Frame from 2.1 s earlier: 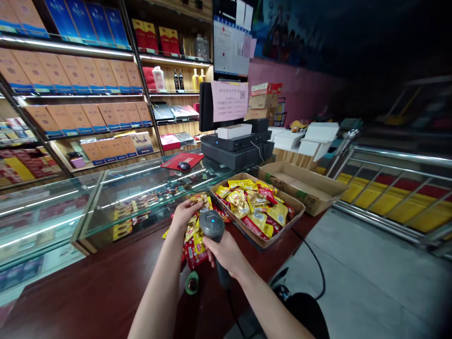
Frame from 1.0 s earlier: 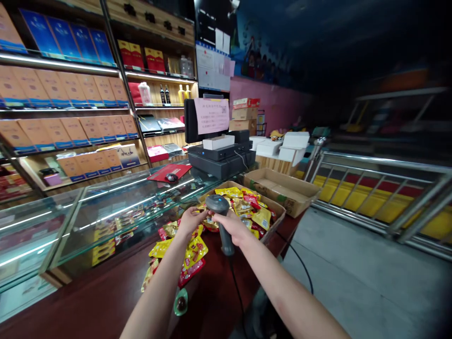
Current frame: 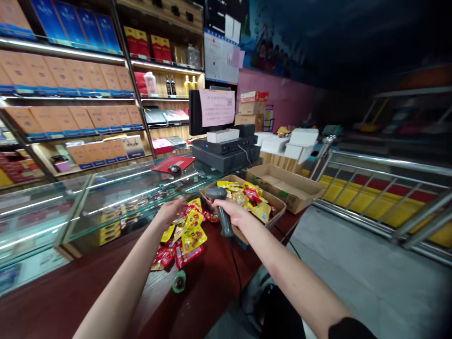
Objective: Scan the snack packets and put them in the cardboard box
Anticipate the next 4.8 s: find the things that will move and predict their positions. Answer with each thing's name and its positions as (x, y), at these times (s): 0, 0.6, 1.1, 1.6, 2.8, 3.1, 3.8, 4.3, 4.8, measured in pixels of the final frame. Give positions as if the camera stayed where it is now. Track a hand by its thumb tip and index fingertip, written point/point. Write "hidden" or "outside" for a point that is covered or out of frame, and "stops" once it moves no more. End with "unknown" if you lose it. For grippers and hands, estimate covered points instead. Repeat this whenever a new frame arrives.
gray handheld barcode scanner: (220, 203) (208, 233) (213, 226) (221, 220) (199, 225) (198, 233) (198, 235) (215, 204) (254, 176)
yellow snack packet: (193, 238) (192, 238) (189, 231) (201, 215) (188, 199) (193, 202) (193, 203) (200, 200) (234, 185)
left hand: (186, 198)/(187, 202) (184, 237)/(183, 232) (183, 233)/(180, 222) (190, 206)/(190, 202) (186, 196)/(184, 196) (193, 200)/(190, 200) (193, 200)/(189, 201) (200, 197)/(198, 197) (231, 177)/(230, 178)
right hand: (213, 206)/(213, 205) (201, 235)/(198, 232) (206, 228)/(206, 222) (211, 222)/(211, 217) (189, 229)/(189, 230) (189, 237)/(191, 242) (189, 238)/(191, 245) (207, 204)/(206, 201) (246, 175)/(247, 174)

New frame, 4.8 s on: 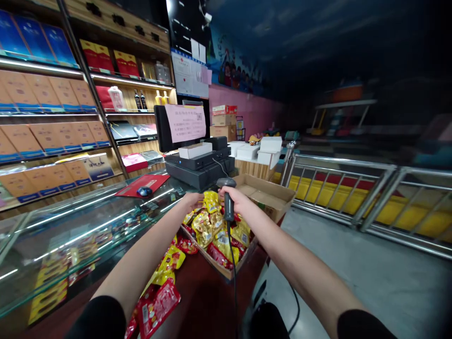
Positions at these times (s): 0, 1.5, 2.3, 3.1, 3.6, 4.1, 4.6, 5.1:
gray handheld barcode scanner: (228, 194) (157, 270) hidden (168, 285) (169, 284) (187, 240) (230, 194) (203, 215)
yellow snack packet: hidden (126, 279) (152, 253) (157, 239) (159, 239) (170, 234) (214, 197) (230, 207)
left hand: (205, 196)/(205, 196) (129, 273)/(131, 262) (161, 253)/(160, 248) (163, 240)/(162, 237) (163, 241)/(162, 238) (168, 238)/(168, 235) (209, 194)/(209, 195) (176, 216)/(175, 216)
right hand: (220, 193)/(221, 192) (144, 279)/(144, 269) unknown

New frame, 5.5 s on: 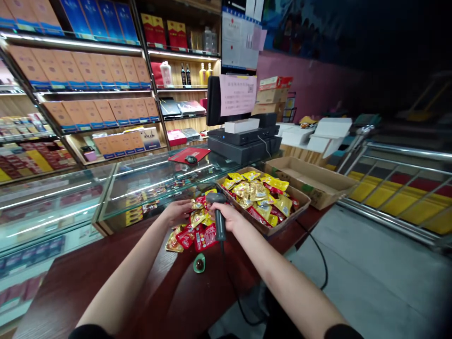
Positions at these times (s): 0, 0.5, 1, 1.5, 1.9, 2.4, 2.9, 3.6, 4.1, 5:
gray handheld barcode scanner: (218, 208) (210, 218) (225, 216) (223, 208) (232, 215) (218, 223) (218, 225) (221, 224) (222, 222) (235, 201)
gold foil snack packet: (198, 218) (198, 220) (209, 217) (211, 217) (212, 196) (211, 194) (212, 193) (213, 191) (212, 190) (265, 172)
left hand: (195, 205)/(193, 201) (196, 212)/(195, 206) (202, 216)/(199, 207) (214, 211)/(217, 205) (211, 198)/(211, 196) (212, 197)/(212, 196) (213, 196)/(212, 195) (214, 195)/(213, 193) (213, 195)/(212, 194) (260, 161)/(260, 168)
right hand: (211, 208)/(210, 207) (202, 218)/(201, 215) (215, 217)/(214, 213) (219, 215)/(214, 204) (221, 218)/(222, 216) (207, 225)/(209, 231) (206, 226)/(211, 231) (210, 225)/(212, 231) (212, 222)/(212, 226) unknown

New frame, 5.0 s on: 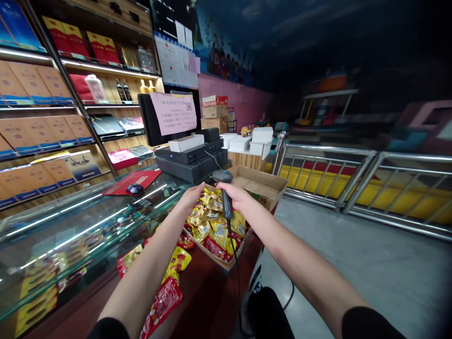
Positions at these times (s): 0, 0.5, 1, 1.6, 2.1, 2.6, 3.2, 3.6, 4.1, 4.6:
gray handheld barcode scanner: (180, 245) (187, 227) (180, 279) (176, 247) (176, 262) (167, 290) (167, 289) (173, 279) (204, 208) (218, 194)
gold foil snack packet: (210, 197) (208, 210) hidden hidden hidden hidden hidden hidden hidden hidden
red snack packet: (162, 303) (162, 303) (164, 302) (161, 261) (164, 237) (166, 234) (166, 236) (166, 233) (192, 204) (202, 196)
left hand: (206, 183)/(207, 189) (157, 227)/(161, 227) (155, 307)/(155, 298) (156, 276)/(150, 269) (159, 239)/(153, 242) (159, 238)/(154, 238) (159, 239)/(155, 239) (159, 239)/(156, 239) (186, 201)/(187, 206) (195, 189)/(197, 196)

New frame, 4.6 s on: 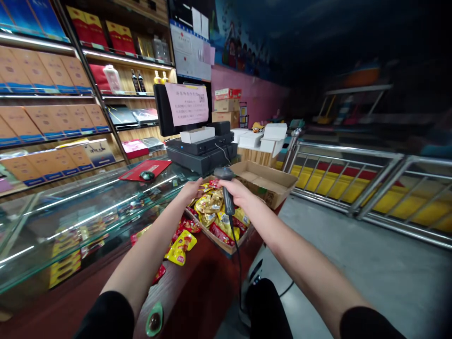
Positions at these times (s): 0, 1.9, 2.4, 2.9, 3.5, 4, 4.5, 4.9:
gray handheld barcode scanner: (226, 184) (175, 246) (183, 259) (174, 250) (170, 252) (172, 252) (181, 224) (215, 190)
gold foil snack packet: hidden (161, 224) (169, 221) (166, 218) (166, 219) (167, 218) (172, 221) (200, 197)
left hand: (204, 178)/(205, 185) (160, 226)/(161, 225) (168, 227)/(166, 226) (161, 221)/(161, 219) (160, 222)/(160, 219) (160, 222)/(161, 219) (166, 223)/(166, 221) (185, 186)/(194, 192)
right hand: (215, 188)/(216, 187) (166, 251)/(165, 244) (169, 266)/(173, 262) (165, 258)/(165, 262) (159, 258)/(161, 261) (160, 258)/(163, 263) (172, 229)/(171, 224) (209, 188)/(207, 189)

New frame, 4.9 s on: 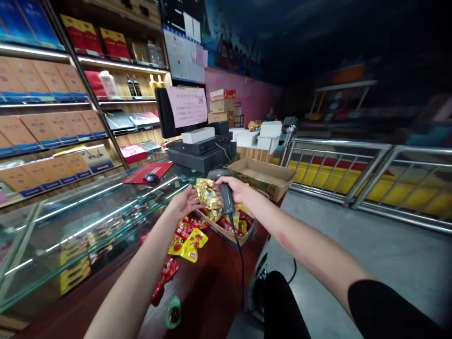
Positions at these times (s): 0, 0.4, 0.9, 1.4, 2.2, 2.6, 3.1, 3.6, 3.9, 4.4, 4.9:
gray handheld barcode scanner: (223, 186) (243, 170) (211, 189) (179, 242) (177, 252) (183, 255) (185, 236) (203, 223) (199, 223) (189, 241) (187, 245)
gold foil snack packet: (208, 194) (217, 199) hidden hidden hidden hidden hidden hidden hidden hidden hidden
red snack packet: hidden hidden (165, 266) (165, 266) (165, 266) (164, 267) (168, 232) (187, 220) (183, 213) (182, 211) (180, 212)
left hand: (194, 184)/(202, 189) (213, 167)/(217, 173) (169, 193)/(175, 198) (150, 240)/(151, 245) (161, 259)/(157, 251) (163, 260)/(159, 246) (165, 239)/(155, 222) (186, 219)/(183, 219) (179, 211)/(179, 211) (178, 211)/(177, 212) (177, 213)/(175, 212)
right hand: (217, 184)/(216, 185) (235, 169)/(238, 170) (203, 190)/(204, 190) (171, 246)/(169, 245) (170, 255)/(168, 254) (174, 255)/(173, 256) (175, 238)/(174, 233) (194, 225)/(192, 219) (189, 228)/(190, 224) (178, 245)/(181, 249) (177, 249)/(180, 255)

